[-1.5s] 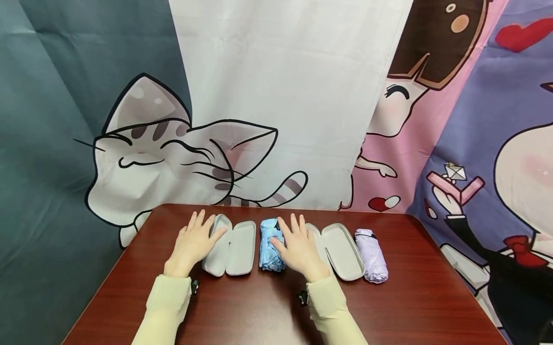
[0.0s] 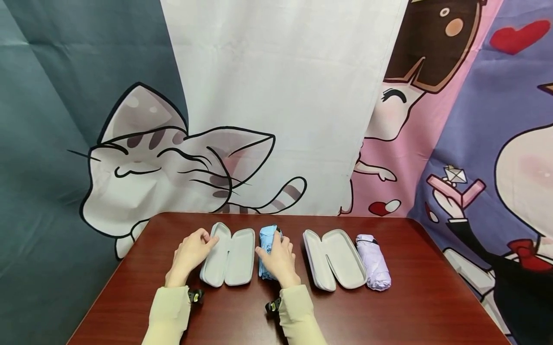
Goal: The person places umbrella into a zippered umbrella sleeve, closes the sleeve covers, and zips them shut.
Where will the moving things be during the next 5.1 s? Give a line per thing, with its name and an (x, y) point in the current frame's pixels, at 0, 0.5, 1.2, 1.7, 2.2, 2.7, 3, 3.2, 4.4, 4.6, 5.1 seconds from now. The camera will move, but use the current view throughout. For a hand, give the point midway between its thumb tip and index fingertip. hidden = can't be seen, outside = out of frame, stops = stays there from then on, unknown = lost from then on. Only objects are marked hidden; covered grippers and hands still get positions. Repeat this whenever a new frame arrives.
blue folded umbrella: (270, 252) (270, 252) (271, 252) (269, 251) (266, 248) (256, 249) (248, 254) (247, 256) (243, 253) stops
right hand: (266, 240) (266, 244) (270, 244) (269, 243) (266, 240) (258, 239) (248, 244) (245, 247) (237, 244) stops

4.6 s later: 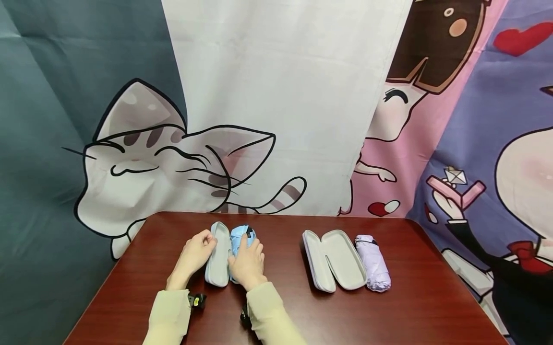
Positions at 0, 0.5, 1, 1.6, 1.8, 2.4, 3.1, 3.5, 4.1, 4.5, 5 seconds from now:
light blue zippered case: (230, 254) (230, 255) (231, 254) (231, 254) (231, 254) (233, 254) (237, 253) (243, 254) stops
left hand: (211, 244) (211, 244) (213, 243) (213, 243) (214, 243) (220, 235) (231, 230) (246, 235) (255, 243) stops
right hand: (237, 245) (237, 245) (244, 243) (258, 245) (257, 249) (257, 252) stops

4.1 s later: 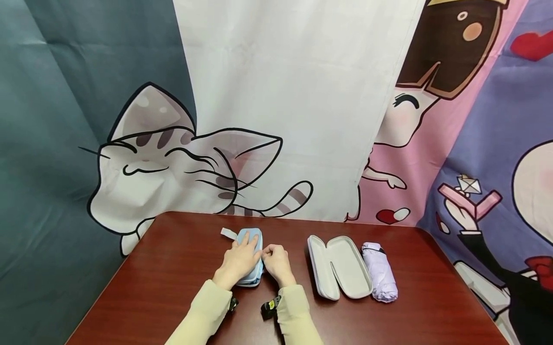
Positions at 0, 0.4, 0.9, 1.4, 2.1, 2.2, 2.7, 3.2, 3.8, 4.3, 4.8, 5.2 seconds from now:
left hand: (259, 245) (259, 246) (260, 248) (261, 254) (261, 259) (262, 257) (254, 252) (234, 248) (238, 247) (238, 248) (235, 251) (229, 257)
right hand: (261, 257) (261, 259) (261, 259) (262, 260) (256, 241) (252, 241) (240, 239) (238, 262) (243, 268) stops

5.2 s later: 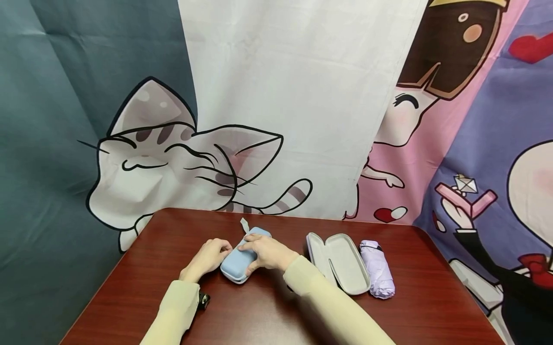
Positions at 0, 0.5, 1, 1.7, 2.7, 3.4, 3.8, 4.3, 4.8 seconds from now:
left hand: (229, 254) (221, 261) (215, 266) (213, 269) (215, 269) (214, 270) (219, 269) (232, 267) (233, 268)
right hand: (240, 263) (238, 262) (237, 260) (235, 259) (232, 254) (247, 257) (246, 257) (241, 257) (243, 250)

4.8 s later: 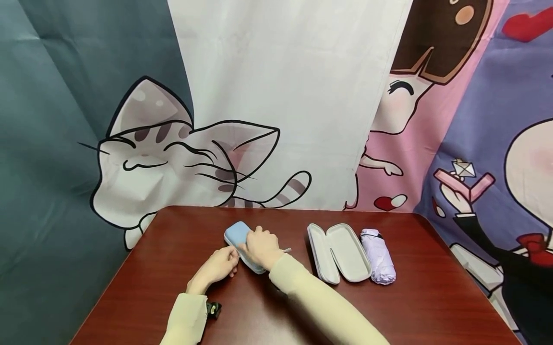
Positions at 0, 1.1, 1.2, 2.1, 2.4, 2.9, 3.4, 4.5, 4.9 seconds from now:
left hand: (236, 261) (225, 258) (225, 259) (211, 264) (209, 266) (209, 268) (210, 269) stops
right hand: (245, 244) (243, 248) (243, 249) (244, 254) (244, 254) (244, 255) stops

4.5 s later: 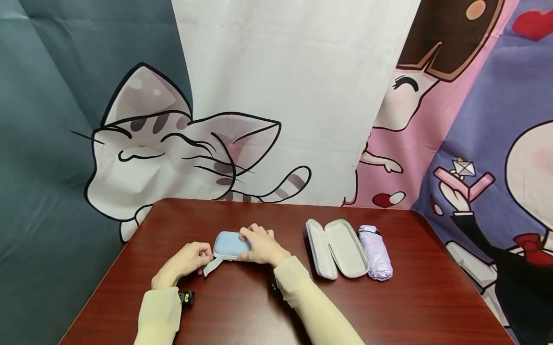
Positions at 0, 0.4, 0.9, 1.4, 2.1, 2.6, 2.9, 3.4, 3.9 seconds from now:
left hand: (209, 262) (211, 262) (214, 265) (215, 258) (225, 249) (235, 246) (237, 239) (233, 231) (222, 226)
right hand: (239, 253) (238, 253) (239, 254) (248, 244) (247, 242) (247, 244) stops

